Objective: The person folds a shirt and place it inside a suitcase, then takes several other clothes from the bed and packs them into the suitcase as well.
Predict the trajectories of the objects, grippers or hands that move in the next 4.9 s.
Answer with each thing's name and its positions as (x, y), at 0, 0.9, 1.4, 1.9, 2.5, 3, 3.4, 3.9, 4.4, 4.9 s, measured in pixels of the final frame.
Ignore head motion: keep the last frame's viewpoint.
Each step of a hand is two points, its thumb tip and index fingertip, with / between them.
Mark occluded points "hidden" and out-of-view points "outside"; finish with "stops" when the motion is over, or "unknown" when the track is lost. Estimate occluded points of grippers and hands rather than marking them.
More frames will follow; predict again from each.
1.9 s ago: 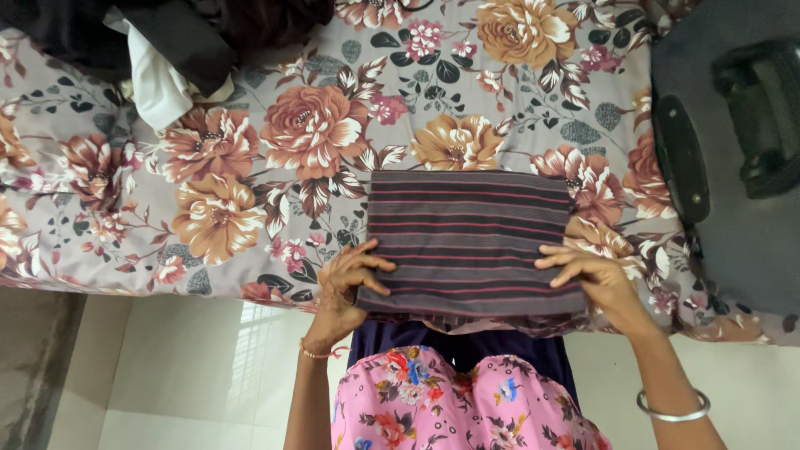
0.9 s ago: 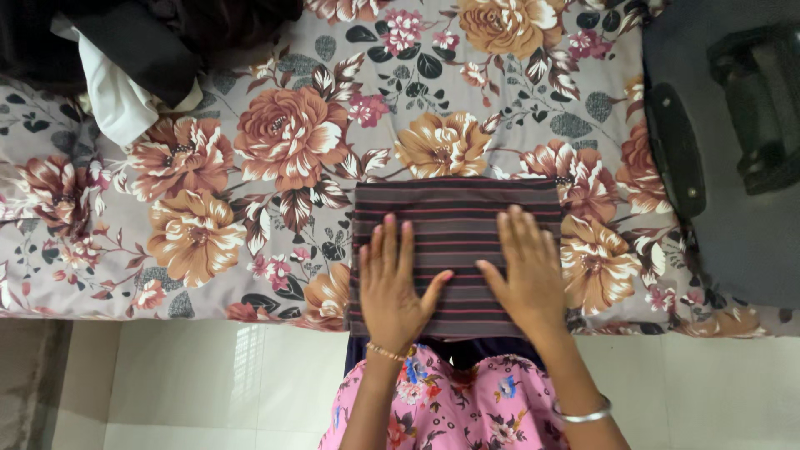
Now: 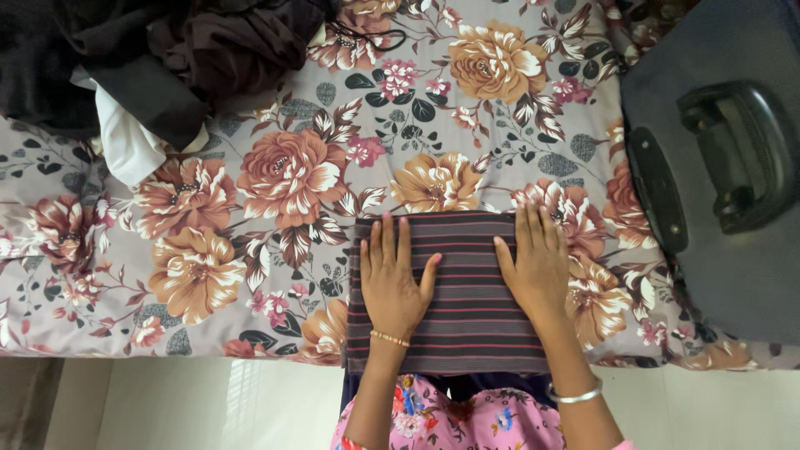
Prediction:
dark striped shirt: (452, 291) (460, 298) (462, 297) (522, 293) outside outside outside outside outside outside
left hand: (438, 254)/(402, 218) (389, 305)/(356, 282) (392, 311)/(384, 283) (402, 330)/(408, 289) (702, 295)/(707, 205) outside outside outside/(795, 99) outside (787, 111)/(785, 108)
right hand: (497, 241)/(523, 206) (538, 305)/(543, 289) (541, 304)/(539, 276) (637, 307)/(640, 259) outside outside outside outside outside outside/(791, 207)

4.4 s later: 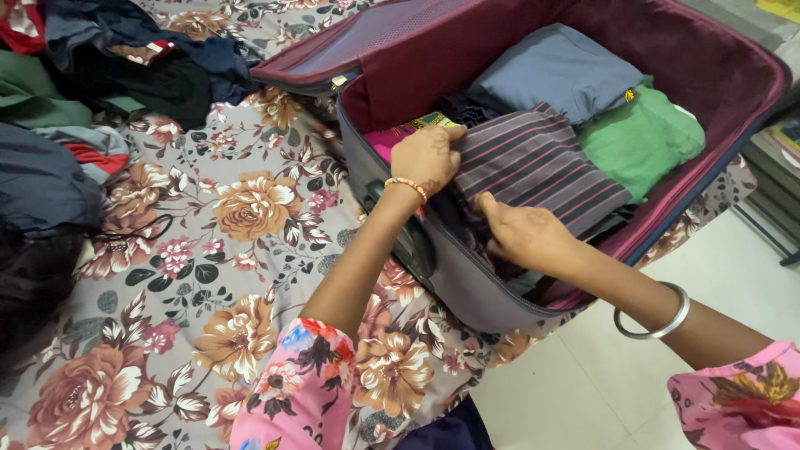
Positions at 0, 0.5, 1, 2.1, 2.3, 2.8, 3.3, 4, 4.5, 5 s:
dark striped shirt: (535, 175) (527, 182) (528, 201) (518, 201) stops
left hand: (453, 151)/(463, 128) (433, 176)/(436, 172) (462, 245)/(480, 158) (485, 256)/(497, 145) (473, 267)/(484, 164) (477, 266)/(489, 170) (501, 292)/(509, 195) (476, 271)/(490, 169) (473, 271)/(477, 169) (465, 264)/(477, 160)
right hand: (491, 240)/(486, 203) (484, 268)/(467, 236) (535, 230)/(524, 172) (521, 225)/(511, 139) (509, 244)/(493, 157) (516, 246)/(497, 159) (532, 259)/(524, 172) (543, 251)/(524, 163) (539, 259)/(524, 165) (533, 237)/(504, 147)

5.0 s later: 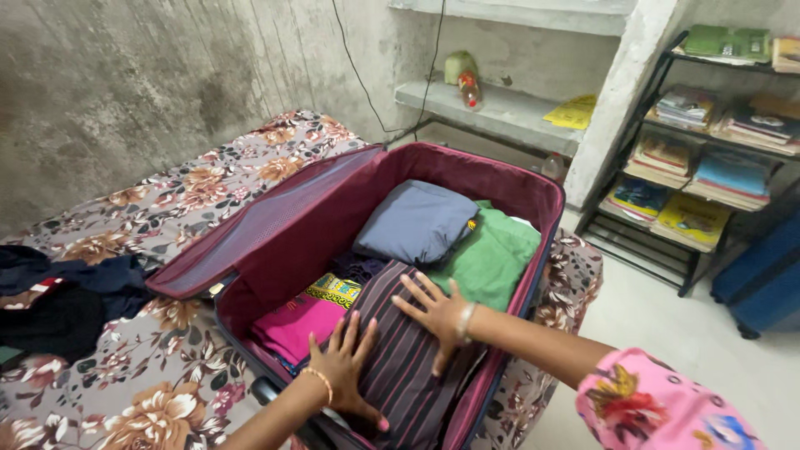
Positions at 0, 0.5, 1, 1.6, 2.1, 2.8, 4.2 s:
left hand: (382, 431)/(372, 318) (379, 430)/(378, 317) (370, 441)/(383, 328) (400, 413)/(395, 326) outside/(220, 419) outside outside
right hand: (445, 375)/(397, 296) (436, 378)/(380, 301) (442, 385)/(384, 309) (442, 391)/(399, 328) outside/(231, 408) outside outside

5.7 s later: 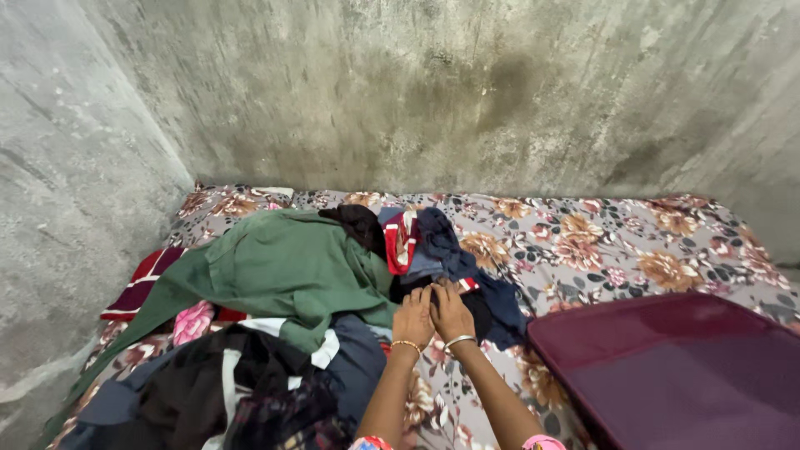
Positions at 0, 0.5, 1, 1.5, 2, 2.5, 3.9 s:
red and brown floral patchwork cloth: (400, 241) (401, 228) (406, 240) (416, 329) (431, 440) outside (466, 448)
navy blue garment: (444, 247) (444, 247) (444, 247) (434, 258) (439, 319) (437, 368) (421, 368)
gray-blue garment: (392, 215) (392, 215) (392, 215) (379, 242) (380, 269) (390, 292) (390, 292)
left hand: (428, 309)/(428, 284) (405, 257)/(395, 249) (407, 251)/(406, 253) (423, 348)/(424, 352) (430, 402)/(393, 387) (428, 449)/(401, 423) (387, 413)/(367, 401)
right hand: (431, 304)/(435, 285) (409, 258)/(411, 242) (407, 240)/(402, 246) (418, 321)/(425, 314) (432, 426)/(435, 415) outside outside/(486, 436)

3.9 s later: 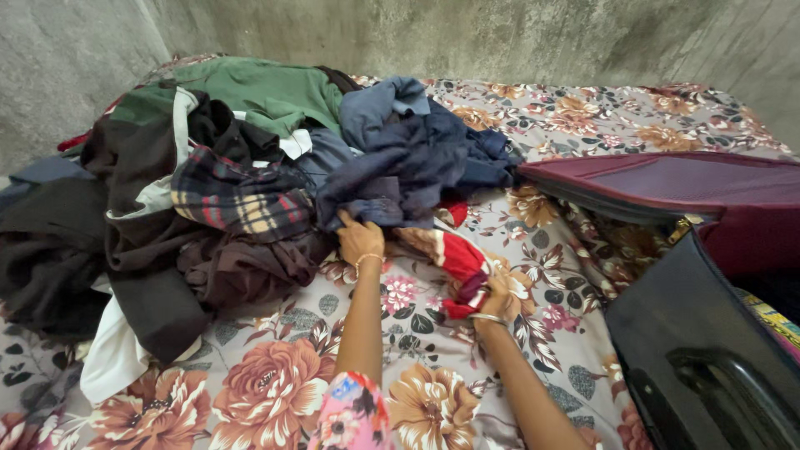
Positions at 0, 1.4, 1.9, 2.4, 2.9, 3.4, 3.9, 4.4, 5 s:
red and brown floral patchwork cloth: (456, 260) (443, 346) (462, 432) outside outside outside outside outside outside
navy blue garment: (410, 169) (421, 203) stops
left hand: (375, 221)/(354, 213) (425, 325)/(416, 297) (436, 401)/(433, 396) outside/(348, 442) outside/(491, 418) (482, 414)/(473, 418) (435, 395)/(442, 361) (377, 348)/(410, 333) outside/(492, 429)
right hand: (480, 273)/(477, 262) (446, 311)/(444, 297) (495, 385)/(501, 359) (585, 394)/(589, 364) (521, 441)/(525, 413) (560, 391)/(550, 358) (554, 391)/(541, 358) outside (578, 386)/(571, 365)

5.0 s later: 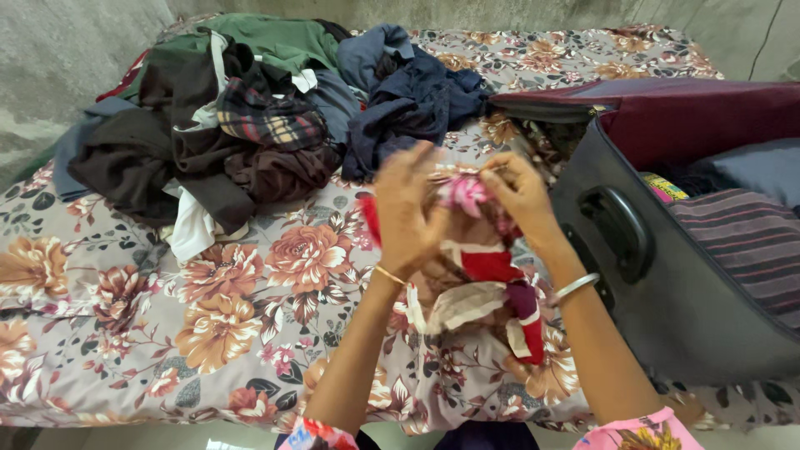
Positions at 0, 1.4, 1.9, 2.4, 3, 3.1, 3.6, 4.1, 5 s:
red and brown floral patchwork cloth: (469, 262) (436, 278) (429, 316) (430, 305) (424, 282) (428, 279) (416, 270) (415, 260) (399, 272)
left hand: (439, 202)/(430, 164) (394, 180)/(387, 184) (375, 208)/(379, 197) (371, 205)/(349, 193) (406, 221)/(381, 192) (405, 222)/(381, 191) (368, 219)/(341, 198) (356, 239)/(327, 224) (447, 207)/(444, 185)
right hand: (488, 171)/(485, 164) (513, 256)/(496, 238) (529, 202)/(536, 189) (497, 217)/(522, 188) (440, 214)/(470, 185) (444, 213)/(483, 190) (408, 201)/(433, 177) (373, 196)/(381, 171) (471, 208)/(468, 200)

